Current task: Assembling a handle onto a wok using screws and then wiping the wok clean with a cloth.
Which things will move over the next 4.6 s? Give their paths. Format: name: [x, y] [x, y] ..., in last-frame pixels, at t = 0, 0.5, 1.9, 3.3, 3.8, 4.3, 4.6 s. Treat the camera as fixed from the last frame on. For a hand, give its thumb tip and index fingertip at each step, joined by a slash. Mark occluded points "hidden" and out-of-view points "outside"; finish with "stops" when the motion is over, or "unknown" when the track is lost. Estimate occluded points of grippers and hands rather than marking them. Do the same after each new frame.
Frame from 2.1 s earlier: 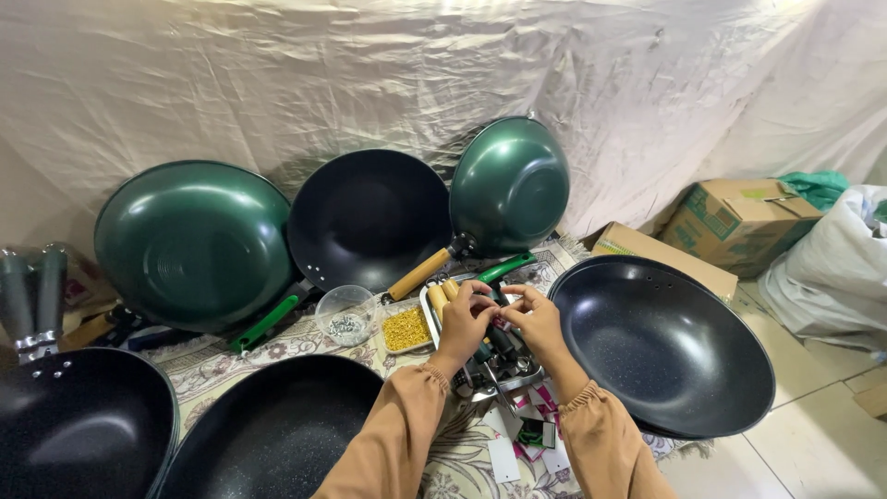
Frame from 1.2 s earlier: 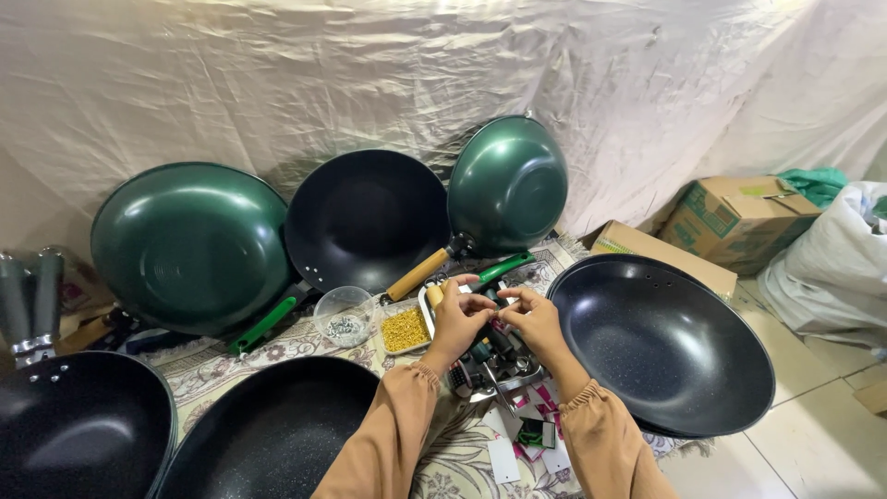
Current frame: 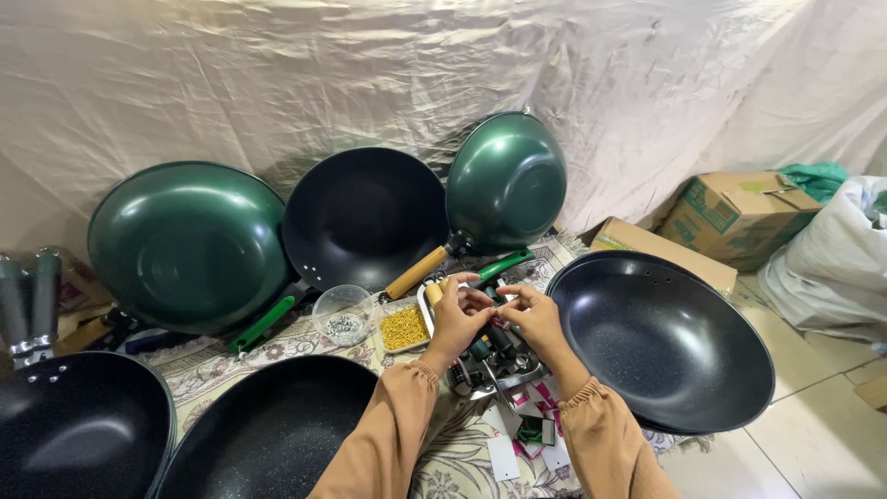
right hand: [498, 314]/[494, 292] [496, 314]/[495, 288] [496, 310]/[509, 291] [499, 304]/[519, 289] [495, 310]/[510, 292] [495, 310]/[504, 284] [494, 308]/[505, 276]

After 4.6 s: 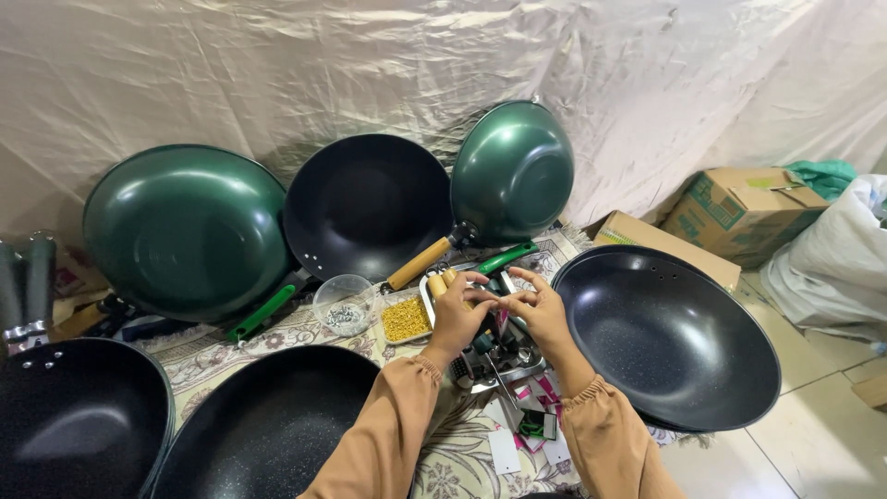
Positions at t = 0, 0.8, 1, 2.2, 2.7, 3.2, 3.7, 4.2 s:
right hand: [499, 302]/[510, 270] [496, 305]/[513, 273] [496, 305]/[511, 275] [497, 298]/[497, 296] [493, 302]/[494, 302] stops

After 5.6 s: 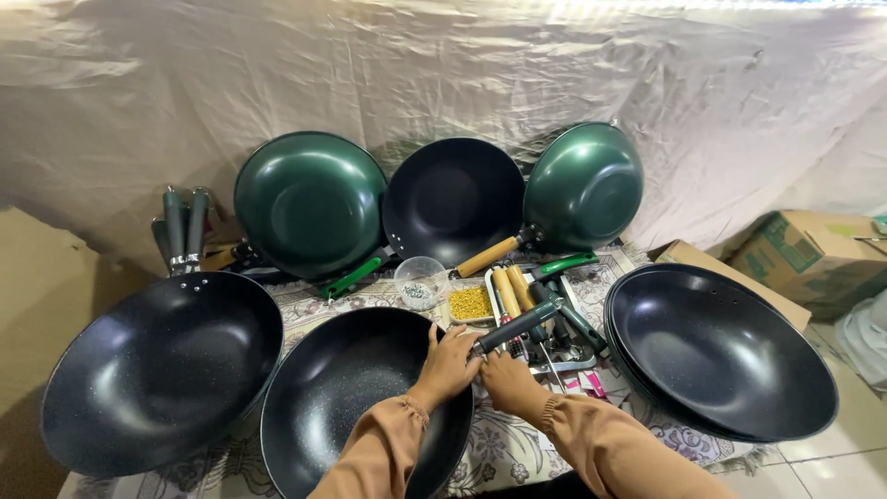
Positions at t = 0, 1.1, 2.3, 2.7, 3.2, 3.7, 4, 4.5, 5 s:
pale wiping cloth: hidden [496, 330] [485, 319] [483, 347] [475, 361] [474, 364] [475, 350] [484, 335] [478, 353]
left hand: [478, 358]/[484, 338] [462, 321]/[481, 308] [474, 329]/[454, 331] [482, 335]/[465, 331] [474, 325]/[462, 327] [457, 309]/[452, 315] [463, 319]/[456, 322] [479, 337]/[472, 336] [473, 336]/[476, 325]
right hand: [497, 393]/[488, 371] [517, 337]/[502, 331] [505, 312]/[504, 314] [494, 309]/[488, 324] [476, 363]/[472, 349] [479, 377]/[470, 309] [482, 358]/[487, 287] [492, 346]/[492, 282] [469, 356]/[470, 325]

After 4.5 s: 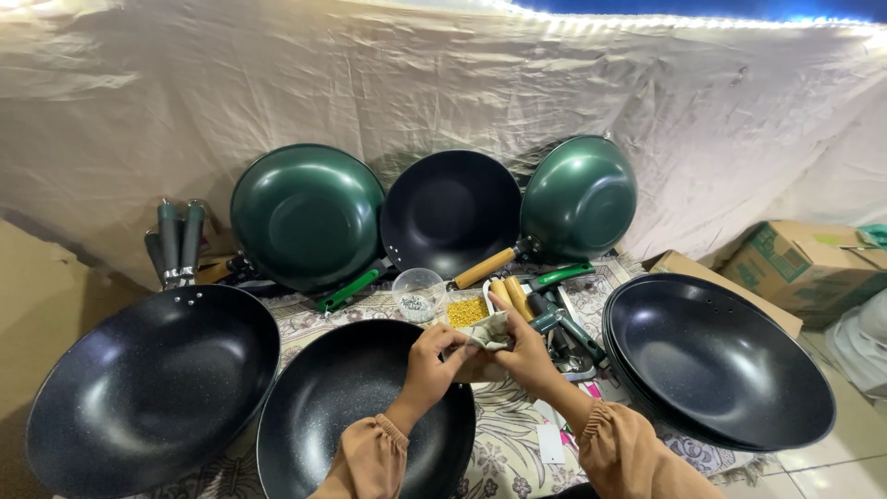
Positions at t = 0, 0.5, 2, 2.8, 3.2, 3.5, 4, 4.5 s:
pale wiping cloth: [482, 344] [476, 362] [512, 319] [555, 308] [558, 308] [538, 304] [459, 349] [529, 307]
left hand: [477, 346]/[470, 345] [471, 345]/[474, 334] [476, 364]/[470, 359] [479, 364]/[472, 357] [478, 363]/[471, 357] [479, 363]/[471, 355] [464, 367]/[463, 356] [480, 363]/[472, 362]
right hand: [490, 356]/[490, 292] [467, 366]/[468, 335] [520, 333]/[513, 332] [567, 317]/[545, 307] [568, 324]/[551, 301] [555, 315]/[543, 317] [459, 360]/[445, 350] [524, 309]/[538, 323]

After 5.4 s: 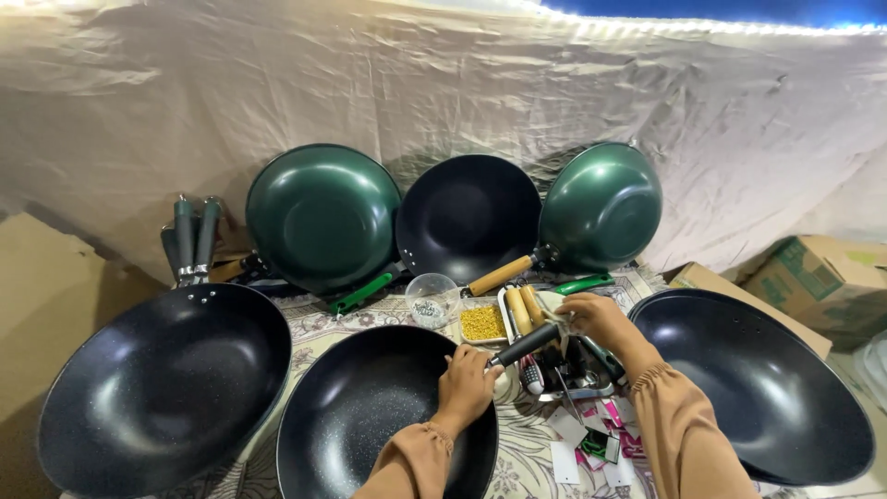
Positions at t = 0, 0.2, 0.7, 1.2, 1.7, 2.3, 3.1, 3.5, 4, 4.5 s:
black speckled wok with dark handle: [387, 419] [387, 422] [386, 415] [387, 413] [387, 418] [384, 422] [394, 418] [405, 411] [402, 406] [406, 403]
pale wiping cloth: [556, 313] [553, 316] [490, 354] [532, 323] [515, 339] [492, 361] [450, 328] [368, 389] [472, 419] [397, 318]
left hand: [500, 367]/[491, 359] [500, 367]/[490, 362] [499, 366]/[481, 346] [504, 375]/[486, 361] [501, 368]/[486, 360] [496, 375]/[485, 353] [451, 354]/[459, 334] [360, 381]/[362, 377] [447, 434]/[471, 425] [406, 330]/[411, 327]
right hand: [569, 327]/[556, 311] [566, 327]/[554, 318] [503, 361]/[488, 356] [544, 338]/[536, 334] [525, 354]/[520, 341] [535, 348]/[511, 326] [547, 356]/[532, 329] [558, 354]/[543, 327] [554, 334]/[537, 334] [510, 355]/[501, 361]

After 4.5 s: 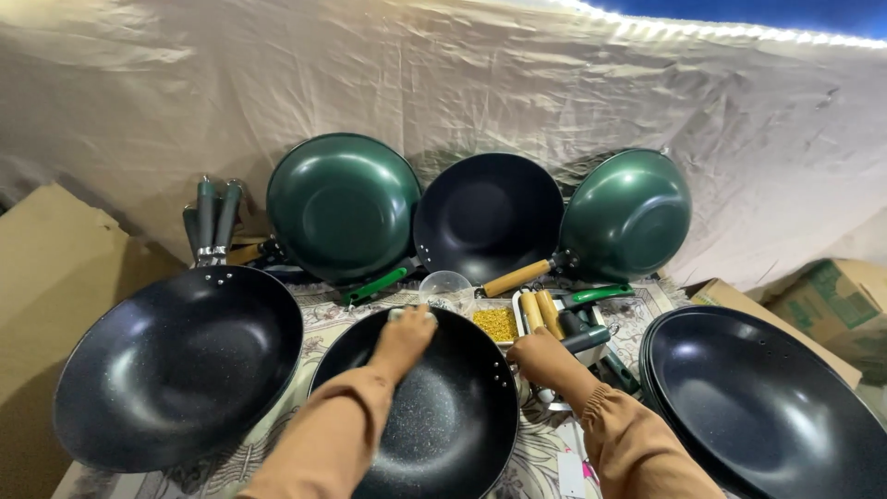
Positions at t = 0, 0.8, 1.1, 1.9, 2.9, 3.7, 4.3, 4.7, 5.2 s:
pale wiping cloth: [412, 316] [446, 469] [484, 381] [417, 464] [343, 365] [340, 401] [445, 364] [364, 462] [472, 369]
left hand: [419, 328]/[425, 326] [460, 469]/[451, 444] [483, 383]/[486, 366] [421, 449]/[416, 422] [327, 404]/[323, 363] [328, 403]/[330, 369] [316, 417]/[331, 371] stops
right hand: [524, 362]/[514, 367] [524, 367]/[514, 364] [530, 362]/[527, 369] [526, 370]/[523, 371] [348, 388]/[337, 347] [334, 420]/[348, 377] [452, 379]/[452, 354] [366, 466]/[388, 459] [478, 371]/[481, 367]

